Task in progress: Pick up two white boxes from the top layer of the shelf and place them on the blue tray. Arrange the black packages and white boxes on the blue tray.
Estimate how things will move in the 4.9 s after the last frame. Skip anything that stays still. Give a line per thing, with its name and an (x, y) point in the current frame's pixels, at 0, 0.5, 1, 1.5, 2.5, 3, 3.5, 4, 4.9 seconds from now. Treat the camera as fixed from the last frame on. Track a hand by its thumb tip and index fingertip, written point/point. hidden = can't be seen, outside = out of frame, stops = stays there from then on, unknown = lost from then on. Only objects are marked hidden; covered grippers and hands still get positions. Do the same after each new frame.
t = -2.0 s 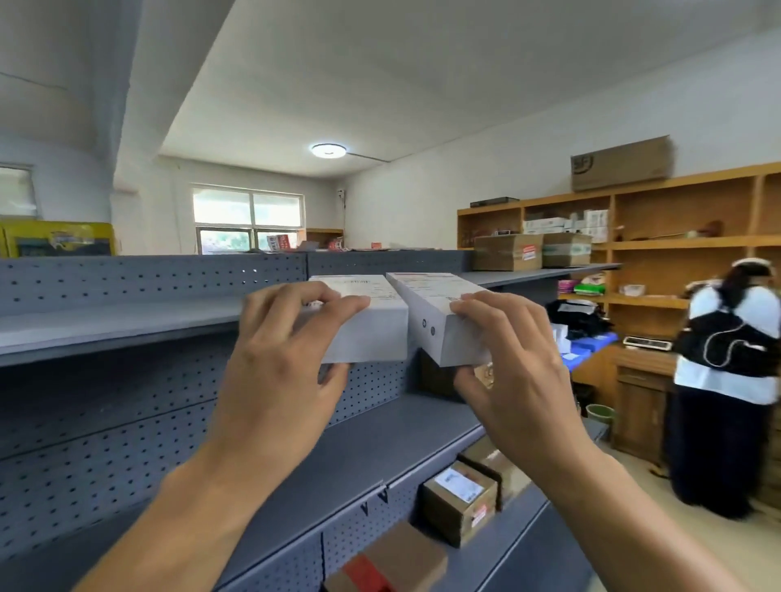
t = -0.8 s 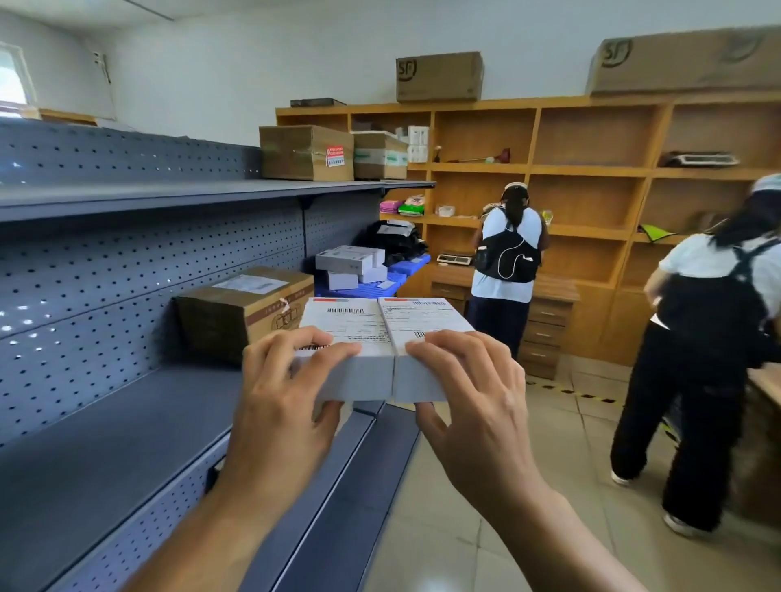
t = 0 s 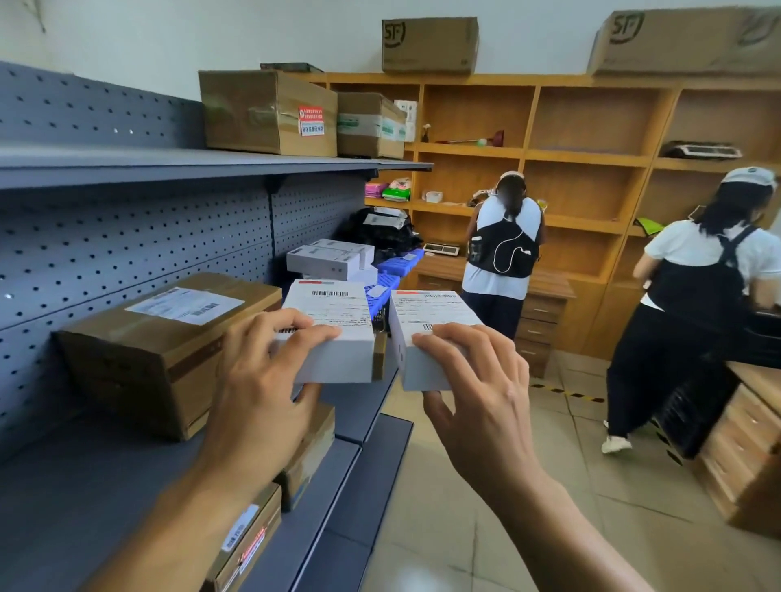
white box with shipping label: (330, 327) (326, 297) (349, 272) (335, 264) (306, 252) (294, 251) (271, 249) stops
white box with shipping label: (431, 332) (420, 296) (436, 270) (410, 259) (343, 244) (338, 244) stops
left hand: (307, 386)/(326, 331) (324, 332)/(338, 293) (363, 290)/(373, 261) (354, 279)/(360, 248) (311, 266)/(321, 239) (303, 262)/(313, 236) (366, 230)/(365, 214) (426, 228)/(417, 215) (413, 236)/(411, 218)
right hand: (433, 391)/(428, 336) (428, 330)/(427, 288) (451, 290)/(450, 256) (427, 275)/(423, 247) (354, 257)/(348, 233) (345, 256)/(338, 238) (375, 246)/(373, 229) (424, 241)/(423, 226) (425, 238)/(420, 228)

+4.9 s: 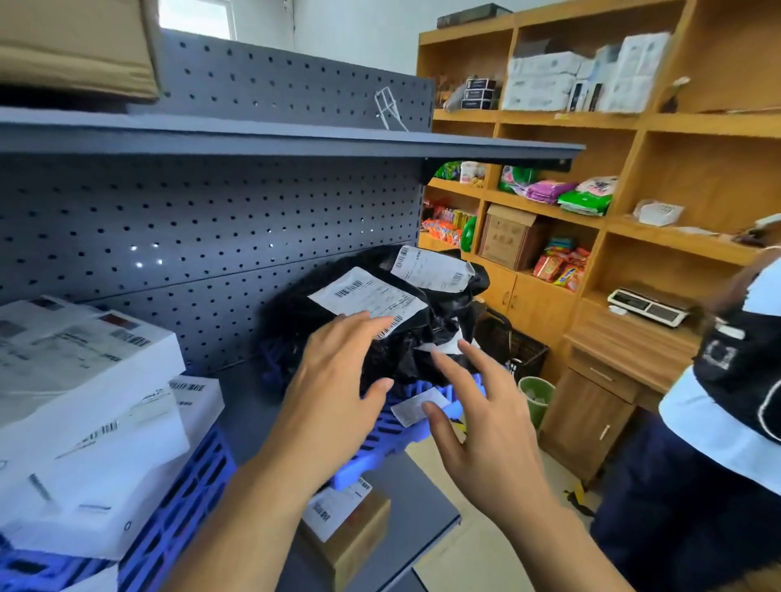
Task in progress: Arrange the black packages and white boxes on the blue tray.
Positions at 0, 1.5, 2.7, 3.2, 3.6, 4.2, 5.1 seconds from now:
black plastic package with label: (360, 311) (372, 311) (334, 329) (334, 324) (334, 327) (340, 330) (330, 338)
black plastic package with label: (431, 273) (430, 272) (461, 278) (431, 307) (435, 311) (449, 301) (448, 298)
left hand: (384, 383)/(392, 321) (434, 328)/(394, 272) (296, 342)/(342, 309) (309, 345)/(340, 301) (331, 357)/(348, 301) (344, 351)/(338, 296) (330, 362)/(313, 304)
right hand: (432, 400)/(439, 352) (449, 301)/(442, 247) (485, 282)/(485, 279) (419, 352)/(428, 311) (424, 376)/(436, 307) (462, 341)/(459, 295) (455, 352)/(460, 287)

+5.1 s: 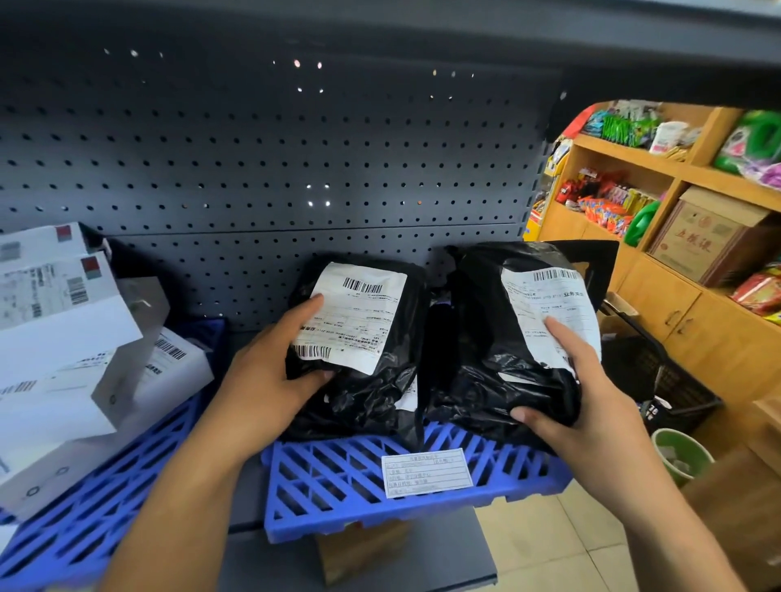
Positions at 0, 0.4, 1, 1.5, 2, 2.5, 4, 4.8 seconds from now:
black plastic package with label: (356, 336) (343, 347) (354, 349) (351, 342) (353, 345) (351, 347) (357, 342) (345, 339)
black plastic package with label: (527, 330) (517, 327) (492, 323) (471, 318) (479, 320) (472, 316) (475, 322) (469, 323)
left hand: (327, 372)/(321, 294) (319, 385)/(306, 304) (320, 422)/(312, 307) (309, 411)/(317, 313) (337, 420)/(288, 313) (335, 356)/(297, 281) (447, 297)/(422, 249) (429, 302)/(421, 263)
right hand: (512, 415)/(544, 322) (513, 416)/(538, 322) (483, 418)/(510, 303) (477, 399)/(484, 304) (510, 367)/(522, 289) (522, 298)/(503, 262) (459, 302)/(452, 243) (442, 299)/(443, 245)

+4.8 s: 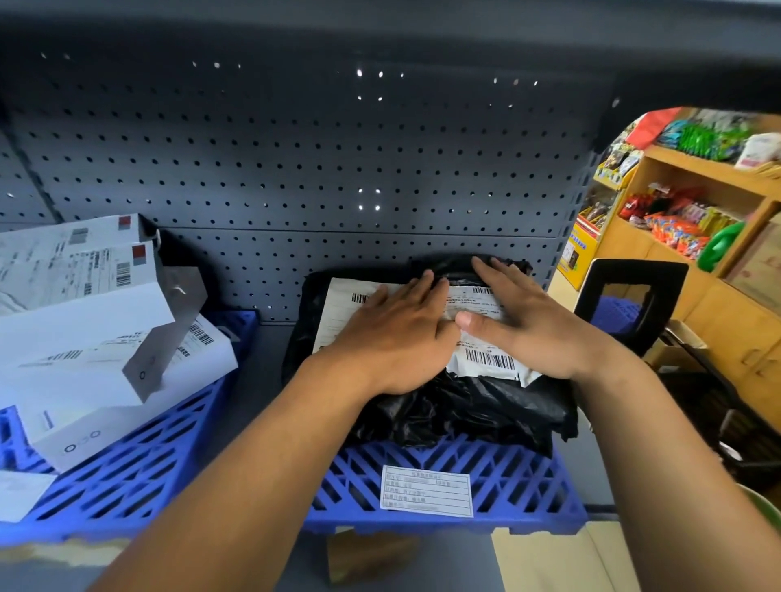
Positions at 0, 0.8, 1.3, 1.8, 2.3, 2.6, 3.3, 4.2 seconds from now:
left hand: (447, 313)/(445, 273) (450, 317)/(444, 274) (489, 359)/(469, 287) (462, 304)/(466, 270) (355, 377)/(323, 288) (355, 407)/(314, 302) (361, 393)/(351, 310) (359, 418)/(346, 311)
right hand: (459, 311)/(471, 256) (487, 328)/(500, 279) (479, 367)/(494, 310) (509, 333)/(509, 288) (474, 409)/(522, 304) (471, 409)/(511, 305) (486, 401)/(505, 314) (470, 432)/(522, 302)

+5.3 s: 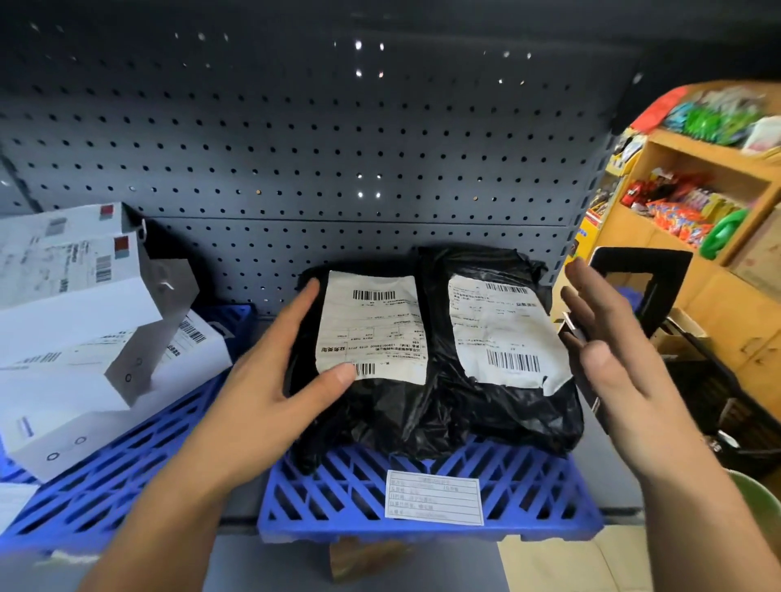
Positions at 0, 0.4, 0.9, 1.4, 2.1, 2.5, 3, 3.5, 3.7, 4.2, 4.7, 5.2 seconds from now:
white box with shipping label: (71, 284) (71, 284) (71, 284) (71, 284) (71, 284) (71, 284) (71, 284) (67, 289) (73, 292) (127, 297) (142, 284) (133, 289)
black plastic package with label: (500, 339) (496, 333) (501, 331) (504, 289) stops
white box with shipping label: (63, 369) (63, 369) (63, 369) (63, 369) (63, 369) (63, 369) (63, 369) (63, 369) (63, 369) (63, 369) (63, 380) (52, 388)
left hand: (352, 377)/(317, 279) (386, 380)/(361, 294) (364, 388)/(301, 278) (236, 556)/(184, 380) outside outside outside outside outside outside outside outside
right hand: (582, 343)/(576, 267) (497, 363)/(510, 292) (535, 379)/(559, 274) (435, 486)/(466, 337) outside outside outside outside outside outside (92, 353)/(54, 288) outside/(51, 314)

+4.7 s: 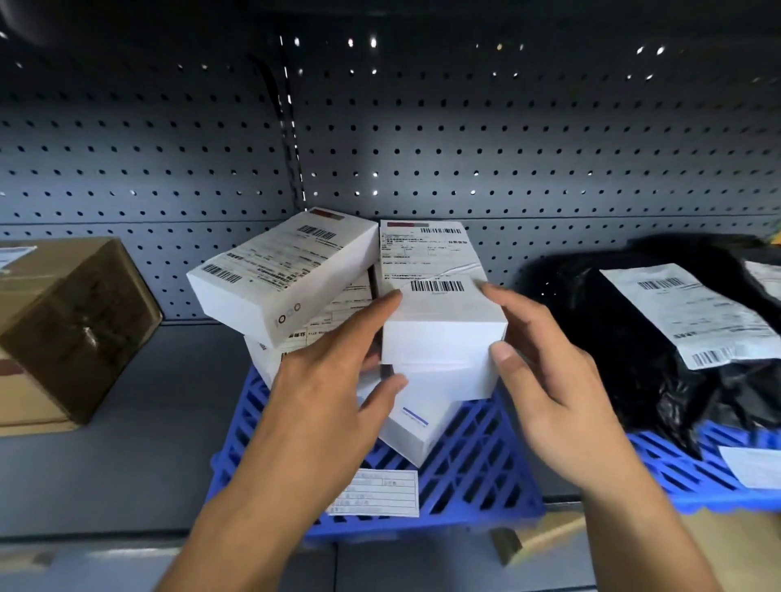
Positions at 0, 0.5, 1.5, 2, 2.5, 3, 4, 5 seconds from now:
white box with shipping label: (436, 287) (439, 292) (462, 284) (462, 288) (465, 297) (469, 297) (474, 296) (478, 301)
white box with shipping label: (442, 376) (438, 384) (469, 375) (470, 380) (467, 393) (473, 397) (481, 398) (488, 407)
white box with blue mark: (412, 427) (412, 427) (457, 420) (464, 422) (461, 428) (465, 431) (474, 430) (485, 440)
left hand: (404, 387)/(403, 293) (393, 382)/(394, 298) (420, 428)/(418, 368) (434, 409)/(430, 331) (421, 417)/(428, 382) (430, 417)/(434, 378) (428, 420)/(436, 378) (437, 388)/(433, 351)
right hand: (502, 349)/(487, 291) (399, 466)/(527, 313) (496, 433)/(539, 326) (507, 433)/(543, 337) (524, 437)/(548, 383) (529, 424)/(534, 391) (532, 418)/(530, 394) (553, 397)/(544, 374)

